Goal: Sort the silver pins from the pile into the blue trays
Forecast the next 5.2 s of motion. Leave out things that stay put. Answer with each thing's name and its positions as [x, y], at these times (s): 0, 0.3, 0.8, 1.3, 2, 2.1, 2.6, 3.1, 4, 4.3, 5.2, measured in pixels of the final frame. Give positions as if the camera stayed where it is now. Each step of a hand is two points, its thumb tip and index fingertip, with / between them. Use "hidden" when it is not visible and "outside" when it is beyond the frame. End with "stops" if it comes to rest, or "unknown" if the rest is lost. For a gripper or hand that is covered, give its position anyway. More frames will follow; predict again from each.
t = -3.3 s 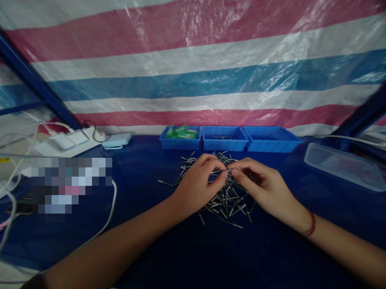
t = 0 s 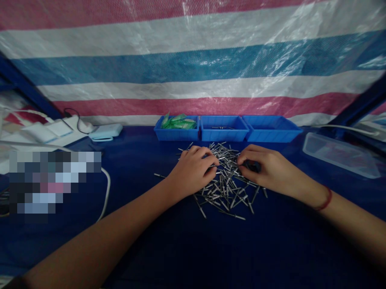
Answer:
silver pin: hidden hidden hidden hidden [236, 165] [236, 165] [235, 162] [237, 150] hidden hidden hidden
left hand: [215, 168]/[218, 167] [216, 169]/[220, 167] [216, 170]/[220, 166] [217, 171]/[220, 166] [236, 171]/[236, 167] [236, 169]/[237, 167] [232, 166]/[235, 162] [231, 168]/[233, 153] [218, 162]/[218, 163] [216, 162]/[216, 163] [222, 159]/[222, 155]
right hand: [244, 167]/[238, 168] [240, 167]/[236, 168] [236, 166]/[236, 169] [240, 169]/[242, 172] [236, 173]/[236, 173] [235, 173]/[234, 173] [238, 168]/[234, 163] [243, 151]/[246, 153] [253, 146]/[251, 144] [252, 150]/[250, 147] [227, 156]/[227, 156]

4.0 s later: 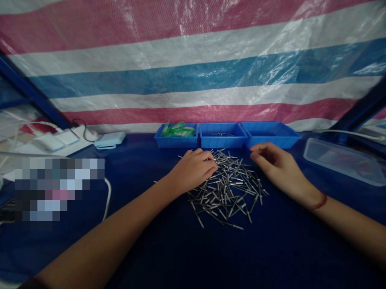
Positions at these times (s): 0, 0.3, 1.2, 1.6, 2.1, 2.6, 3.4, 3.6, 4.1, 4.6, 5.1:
left hand: [217, 170]/[217, 170] [215, 169]/[215, 170] [218, 167]/[218, 163] [223, 173]/[226, 167] [220, 167]/[219, 153] [199, 157]/[205, 145] [218, 169]/[222, 164] [217, 173]/[216, 175] [209, 165]/[211, 166] [207, 168]/[206, 171] [208, 168]/[207, 171]
right hand: [251, 154]/[250, 151] [249, 157]/[248, 154] [222, 165]/[223, 164] [227, 173]/[224, 167] [226, 171]/[220, 172] [226, 124]/[226, 129] [244, 148]/[246, 142] [244, 149]/[246, 142] [244, 150]/[243, 144] stops

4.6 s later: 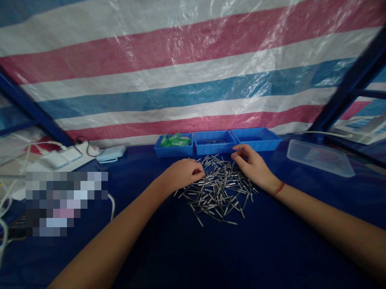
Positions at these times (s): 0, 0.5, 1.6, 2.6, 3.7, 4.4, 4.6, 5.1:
silver pin: hidden hidden hidden [219, 167] [227, 134] hidden hidden hidden
left hand: [203, 173]/[202, 177] [203, 173]/[203, 176] [204, 172]/[201, 177] [217, 171]/[218, 173] [203, 162]/[205, 159] [204, 177]/[210, 175] [206, 177]/[210, 175] [208, 168]/[208, 169]
right hand: [232, 155]/[232, 150] [233, 155]/[233, 150] [233, 157]/[232, 153] [221, 171]/[218, 169] [231, 136]/[229, 143] [234, 158]/[231, 158] [234, 160]/[229, 158] [228, 171]/[221, 168]

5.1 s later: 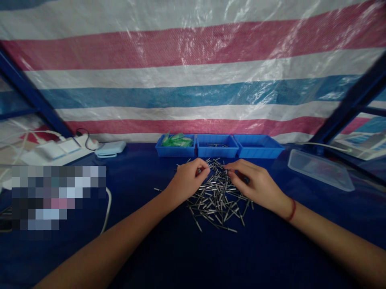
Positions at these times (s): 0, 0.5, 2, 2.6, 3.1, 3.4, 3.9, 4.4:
silver pin: [209, 168] [224, 174] [231, 148] hidden hidden hidden hidden hidden
silver pin: hidden hidden hidden hidden hidden [209, 168] [221, 171] [221, 173]
left hand: [210, 171]/[210, 172] [222, 176]/[224, 173] [212, 170]/[210, 163] [210, 179]/[209, 177] [204, 177]/[212, 174] [209, 171]/[208, 169] [221, 174]/[220, 174] [221, 177]/[222, 179]
right hand: [230, 175]/[223, 171] [228, 178]/[224, 176] [235, 154]/[232, 153] [233, 162]/[229, 158] [229, 169]/[222, 166] [227, 172]/[220, 169] [225, 175]/[223, 175] [224, 175]/[223, 174]

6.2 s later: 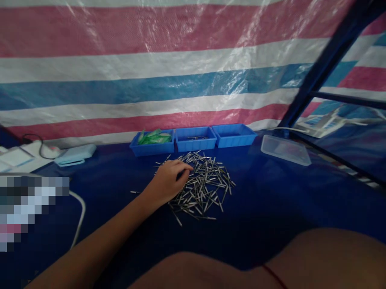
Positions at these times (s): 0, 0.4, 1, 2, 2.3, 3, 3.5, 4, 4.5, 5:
silver pin: hidden hidden hidden [196, 166] [206, 168] [208, 169] [204, 135] hidden hidden hidden
left hand: [190, 171]/[195, 170] [192, 170]/[195, 174] [194, 173]/[197, 172] [195, 167]/[196, 170] [202, 170]/[205, 171] [206, 173]/[206, 172] [192, 165]/[191, 151] [190, 172]/[198, 172] [195, 173]/[200, 169] [197, 170]/[199, 167]

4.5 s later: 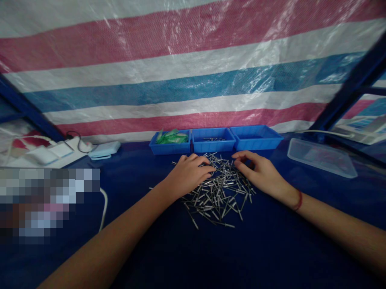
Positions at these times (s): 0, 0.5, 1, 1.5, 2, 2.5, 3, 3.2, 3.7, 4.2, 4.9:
silver pin: hidden hidden hidden hidden [224, 175] [225, 176] [224, 175] [224, 173] [224, 138] hidden hidden
left hand: [210, 175]/[215, 172] [213, 173]/[214, 169] [212, 170]/[209, 171] [210, 179]/[209, 178] [224, 178]/[222, 179] [226, 183]/[226, 181] [223, 179]/[223, 178] [222, 176]/[221, 174] [209, 168]/[211, 156] [210, 173]/[215, 170] [216, 178]/[213, 174]
right hand: [237, 162]/[231, 158] [236, 163]/[231, 159] [235, 165]/[229, 160] [230, 173]/[225, 174] [228, 178]/[224, 176] [229, 179]/[226, 177] [230, 178]/[225, 175] [229, 178]/[223, 176] [228, 143]/[224, 145] [238, 159]/[234, 156] [234, 161]/[231, 159]

